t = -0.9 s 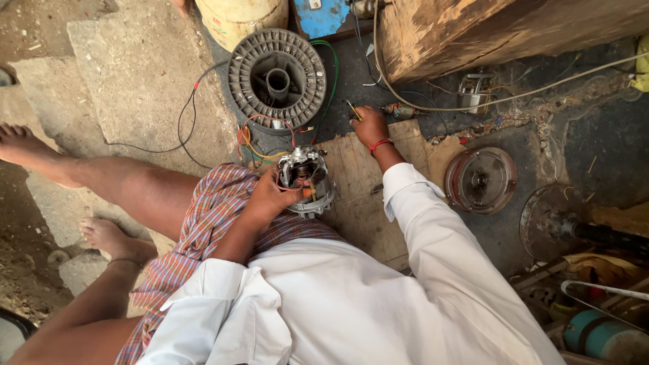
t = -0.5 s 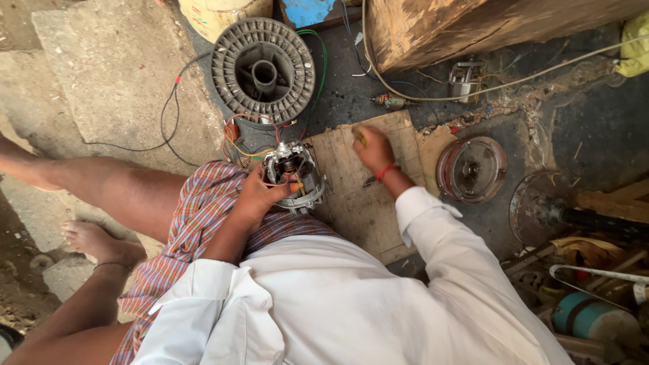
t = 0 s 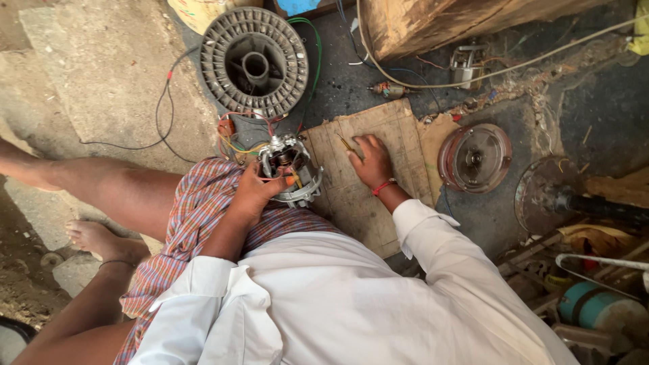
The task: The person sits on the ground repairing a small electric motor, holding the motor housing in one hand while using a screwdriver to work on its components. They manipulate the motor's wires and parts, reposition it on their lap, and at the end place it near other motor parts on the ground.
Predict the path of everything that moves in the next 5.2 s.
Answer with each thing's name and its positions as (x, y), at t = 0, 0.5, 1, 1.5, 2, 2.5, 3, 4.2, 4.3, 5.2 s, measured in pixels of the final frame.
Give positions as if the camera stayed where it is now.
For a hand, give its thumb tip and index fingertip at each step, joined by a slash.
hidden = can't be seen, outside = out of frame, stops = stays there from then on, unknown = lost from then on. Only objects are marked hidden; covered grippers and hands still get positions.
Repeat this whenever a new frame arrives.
small metal electric motor: (290, 170) (312, 159) (340, 150) (360, 139) (375, 93) (372, 84) (366, 82) (375, 83) (374, 82) (396, 108)
left hand: (290, 180)/(283, 160) (312, 164)/(308, 152) (340, 148)/(339, 141) (357, 146)/(354, 141) (263, 163)/(263, 155) (259, 162)/(262, 155) (256, 162)/(262, 155) (285, 162)/(285, 150) (285, 162)/(285, 150) (278, 163)/(279, 150)
right hand: (347, 150)/(353, 135) (352, 173)/(338, 138) (356, 169)/(366, 132) (372, 142)/(378, 120) (371, 103)/(379, 68) (371, 99)/(377, 58) (366, 100)/(369, 57) (367, 82)/(375, 55) (363, 80)/(373, 52) (400, 107)/(397, 81)

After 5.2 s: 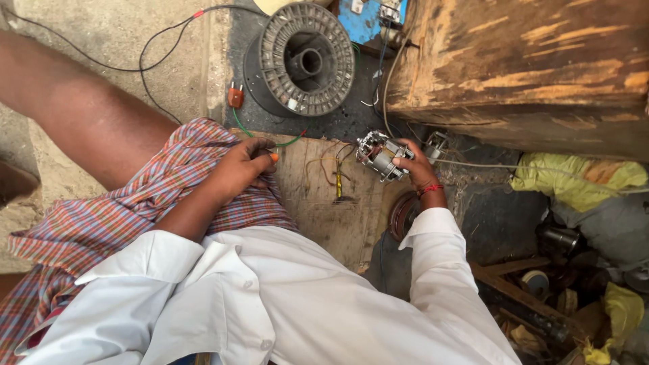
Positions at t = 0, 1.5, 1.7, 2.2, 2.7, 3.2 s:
small metal electric motor: (384, 156) (320, 87) (336, 38) (326, 28) (315, 41) (314, 38)
left hand: (274, 157)/(273, 145) (314, 127)/(308, 97) (329, 82)/(323, 54) (312, 68)/(311, 15) (296, 74)/(298, 8) (288, 73)/outside
right hand: (391, 157)/(391, 135) (364, 112)/(340, 55) (379, 81)/outside (326, 65)/outside (315, 74)/(315, 4) (318, 78)/outside

